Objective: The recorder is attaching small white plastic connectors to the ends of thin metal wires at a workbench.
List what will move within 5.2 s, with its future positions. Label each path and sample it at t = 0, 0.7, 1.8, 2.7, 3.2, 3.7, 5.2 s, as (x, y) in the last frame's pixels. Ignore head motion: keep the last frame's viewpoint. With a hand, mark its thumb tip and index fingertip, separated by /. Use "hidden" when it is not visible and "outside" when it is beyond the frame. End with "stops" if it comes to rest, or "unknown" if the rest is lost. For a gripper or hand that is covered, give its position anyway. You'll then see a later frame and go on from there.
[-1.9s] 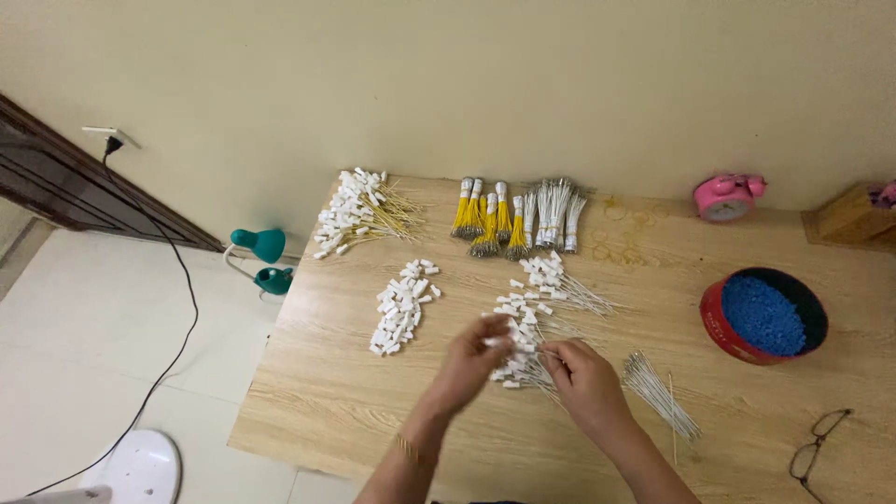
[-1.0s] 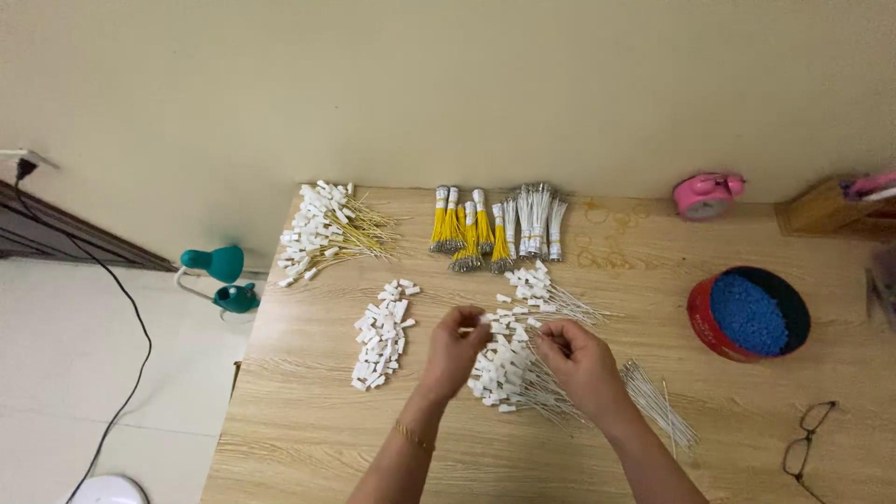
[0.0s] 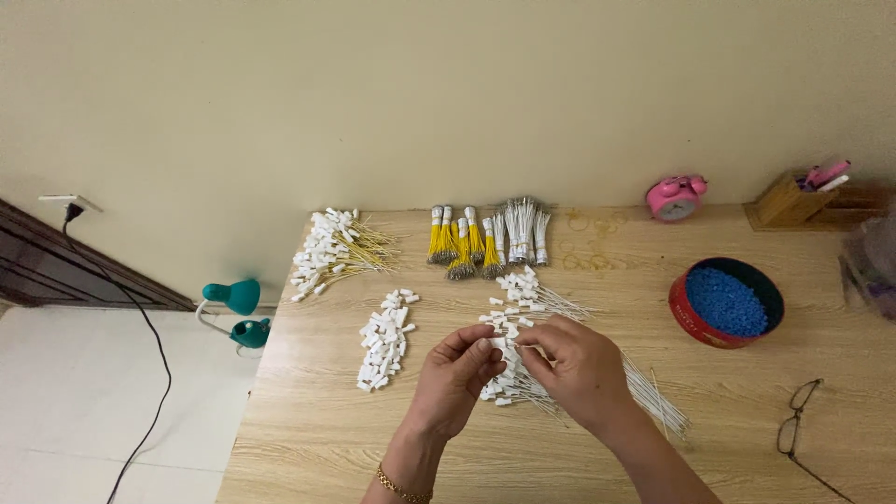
left hand: (482, 342)/(489, 332) (483, 344)/(489, 340) (416, 332)/(418, 325) (454, 335)/(476, 328) (465, 341)/(487, 336) (463, 342)/(483, 339) (422, 344)/(405, 334)
right hand: (520, 350)/(523, 342) (515, 357)/(519, 349) (525, 367)/(521, 355) (509, 349)/(513, 340) (512, 359)/(519, 354) (513, 359)/(519, 357) (515, 389)/(519, 383)

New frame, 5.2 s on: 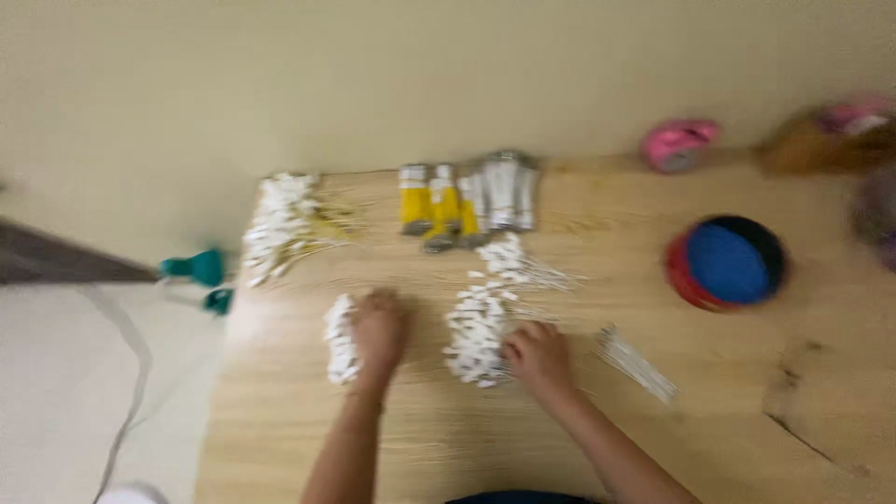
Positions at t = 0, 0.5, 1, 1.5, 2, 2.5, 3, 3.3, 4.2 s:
small white plastic connector: hidden hidden hidden (477, 312) (470, 327) (472, 326) (484, 331) (484, 331) hidden
thin white wire: hidden hidden hidden (541, 306) (499, 325) (499, 331) (497, 335) (506, 334) hidden
left hand: (406, 307)/(387, 297) (418, 314)/(411, 300) (434, 321)/(424, 302) (469, 324)/(470, 304) (467, 338)/(468, 319) (456, 327)/(470, 314) (464, 330)/(475, 322) (462, 329)/(473, 324) (395, 315)/(388, 314)
right hand: (506, 349)/(509, 343) (644, 344)/(668, 341) (654, 325)/(659, 331) (533, 314)/(532, 306) (498, 332)/(505, 326) (499, 337)/(504, 329) (498, 343)/(504, 331) (500, 342)/(507, 335) (571, 325)/(573, 317)

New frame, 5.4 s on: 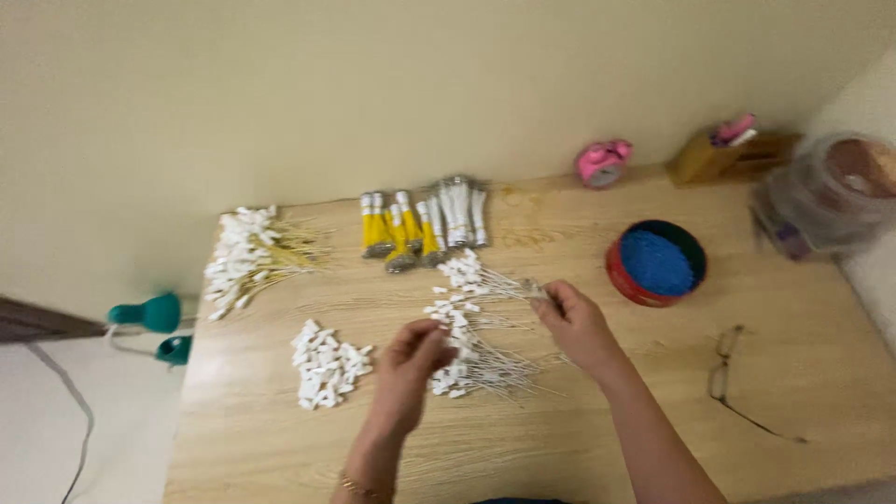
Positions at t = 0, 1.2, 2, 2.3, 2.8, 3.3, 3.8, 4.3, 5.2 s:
small bunch of thin white wires: (539, 293) (476, 324) (469, 339) (470, 341) (475, 354) (494, 329) (481, 336) stops
left hand: (437, 336)/(440, 328) (416, 328)/(425, 319) (422, 331)/(431, 331) (428, 334)/(436, 336) (402, 344)/(384, 334) (367, 349)/(361, 346) (445, 342)/(453, 335) (439, 342)/(444, 343) (424, 340)/(434, 334)
right hand: (535, 305)/(538, 303) (462, 337)/(464, 330) (454, 349)/(455, 339) (459, 350)/(466, 339) (473, 362)/(476, 352) (480, 341)/(483, 340) (466, 346)/(469, 344) (460, 346)/(458, 344) (461, 349)/(466, 348)

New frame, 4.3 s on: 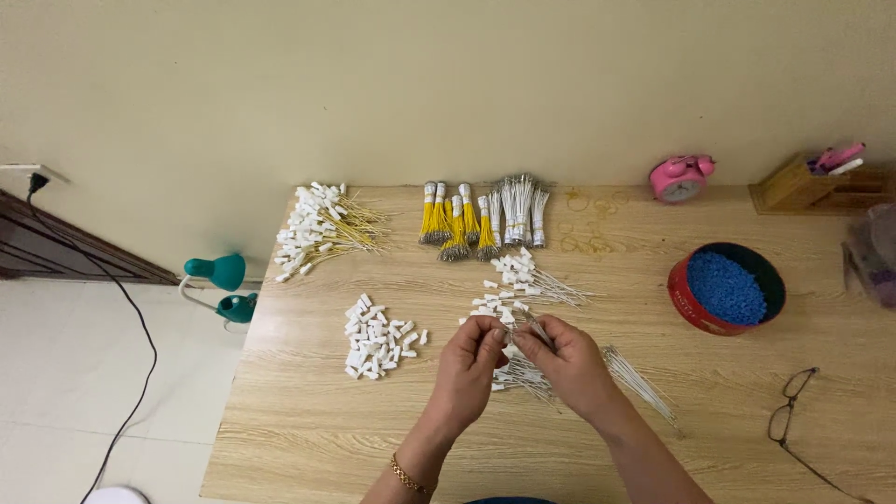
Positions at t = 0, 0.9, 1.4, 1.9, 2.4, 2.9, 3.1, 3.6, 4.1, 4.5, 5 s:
small bunch of thin white wires: (538, 330) (542, 337) (536, 338) (523, 340) (518, 352) (529, 335) (528, 341) (527, 344) (528, 340) (526, 343) (519, 353)
small white plastic connector: hidden hidden hidden hidden hidden (474, 331) (502, 334) (500, 340) (489, 337) (495, 344) (500, 348)
left hand: (501, 333)/(506, 334) (487, 329)/(496, 325) (486, 329)/(494, 329) (490, 335)/(493, 336) (417, 349)/(406, 340) (469, 337)/(469, 330) (494, 339)/(499, 333) (493, 342)/(498, 342) (477, 338)/(486, 333) (481, 340)/(490, 337) (487, 347)/(490, 349)
right hand: (521, 341)/(517, 338) (524, 343)/(528, 343) (516, 347)/(523, 344) (512, 349)/(517, 342) (521, 354)/(529, 367) (517, 341)/(515, 342) (516, 348)/(517, 349) (510, 348)/(505, 339) (511, 347)/(515, 347) (503, 355)/(513, 354) (509, 356)/(513, 355)

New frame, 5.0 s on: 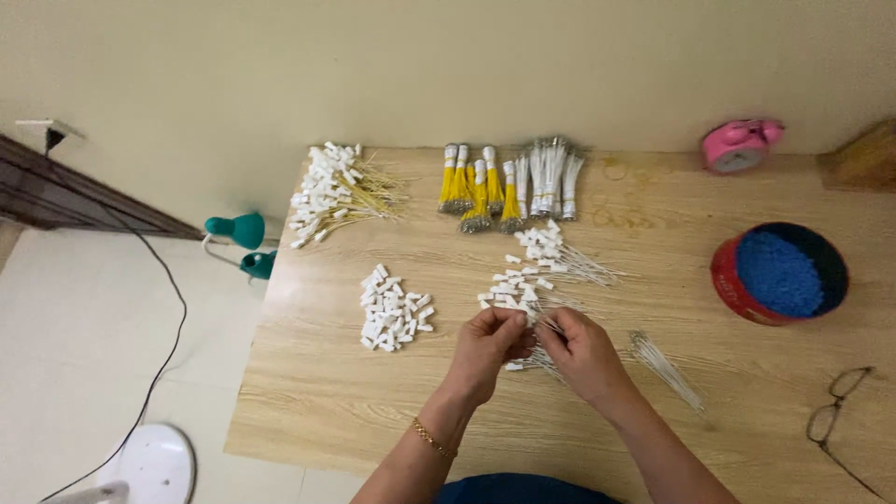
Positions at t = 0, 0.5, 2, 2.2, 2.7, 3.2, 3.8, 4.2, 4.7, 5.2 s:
small bunch of thin white wires: (550, 326) (542, 325) (561, 311) (565, 316) (554, 332) (556, 321) (540, 331) (545, 327) (533, 327) (563, 298)
small white plastic connector: hidden hidden (523, 306) (520, 305) (522, 320) (521, 315) (517, 323) (529, 316) hidden hidden
left hand: (516, 317)/(519, 320) (423, 330)/(411, 318) (510, 310)/(517, 298) (507, 309)/(516, 297) (507, 312)/(514, 310) (506, 307)/(514, 310) (507, 312)/(513, 314) (514, 314)/(518, 318) (441, 327)/(433, 317) (433, 338)/(420, 334)
right hand: (540, 329)/(544, 327) (548, 323)/(541, 321) (542, 321)/(538, 314) (545, 321)/(548, 321) (542, 340)/(545, 329) (543, 329)/(549, 321) (531, 340)/(530, 327) (535, 332)/(538, 326) (535, 328)/(531, 318) (560, 303)/(549, 292)

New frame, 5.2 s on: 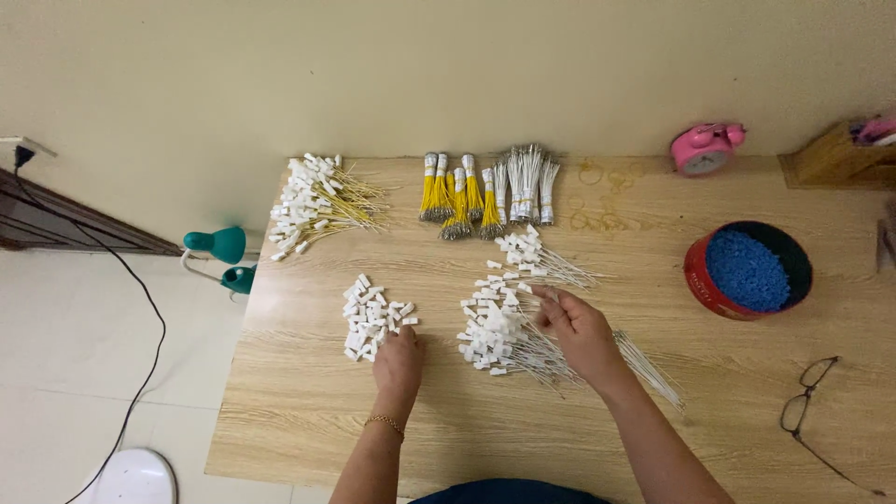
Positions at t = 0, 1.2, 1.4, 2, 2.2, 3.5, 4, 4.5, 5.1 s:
small bunch of thin white wires: (547, 297) (539, 317) (542, 312) (542, 322) (541, 326) (582, 295) (562, 343) (585, 331) (572, 313)
left hand: (421, 343)/(408, 339) (498, 318)/(503, 317) (489, 316)/(494, 309) (479, 318)/(490, 305) (482, 321)/(493, 310) (499, 331)/(505, 328) (506, 344)/(504, 339) (503, 345)/(505, 339) (417, 331)/(420, 318)
right hand: (545, 303)/(534, 292) (516, 327)/(514, 323) (521, 323)/(521, 318) (524, 330)/(528, 316) (520, 332)/(525, 320) (575, 299)/(572, 310) (547, 352)/(561, 349) (574, 339)/(576, 332) (560, 312)/(555, 322)

